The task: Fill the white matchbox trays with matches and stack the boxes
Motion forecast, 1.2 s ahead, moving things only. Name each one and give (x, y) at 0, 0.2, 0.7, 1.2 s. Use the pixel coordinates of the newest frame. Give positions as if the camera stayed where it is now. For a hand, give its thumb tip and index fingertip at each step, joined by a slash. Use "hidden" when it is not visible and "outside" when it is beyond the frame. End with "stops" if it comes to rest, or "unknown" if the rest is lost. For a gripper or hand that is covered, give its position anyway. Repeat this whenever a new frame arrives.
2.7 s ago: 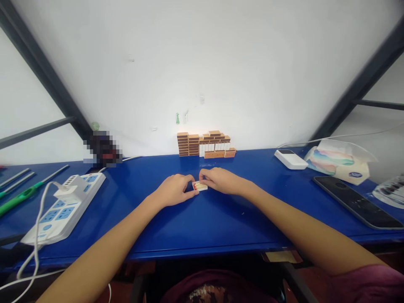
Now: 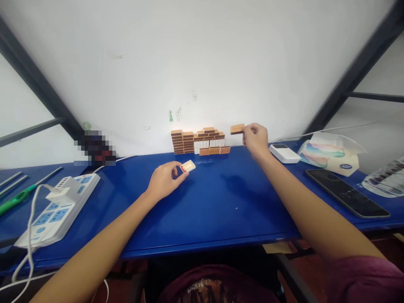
orange matchbox sleeve: (237, 129) (202, 154) (197, 160) (189, 175)
left hand: (187, 174)/(183, 168) (186, 170)/(183, 164) (187, 172)/(186, 164) (195, 186)/(188, 168)
right hand: (239, 129)/(239, 135) (207, 149)/(213, 155) (201, 159)/(203, 158) (190, 172)/(183, 172)

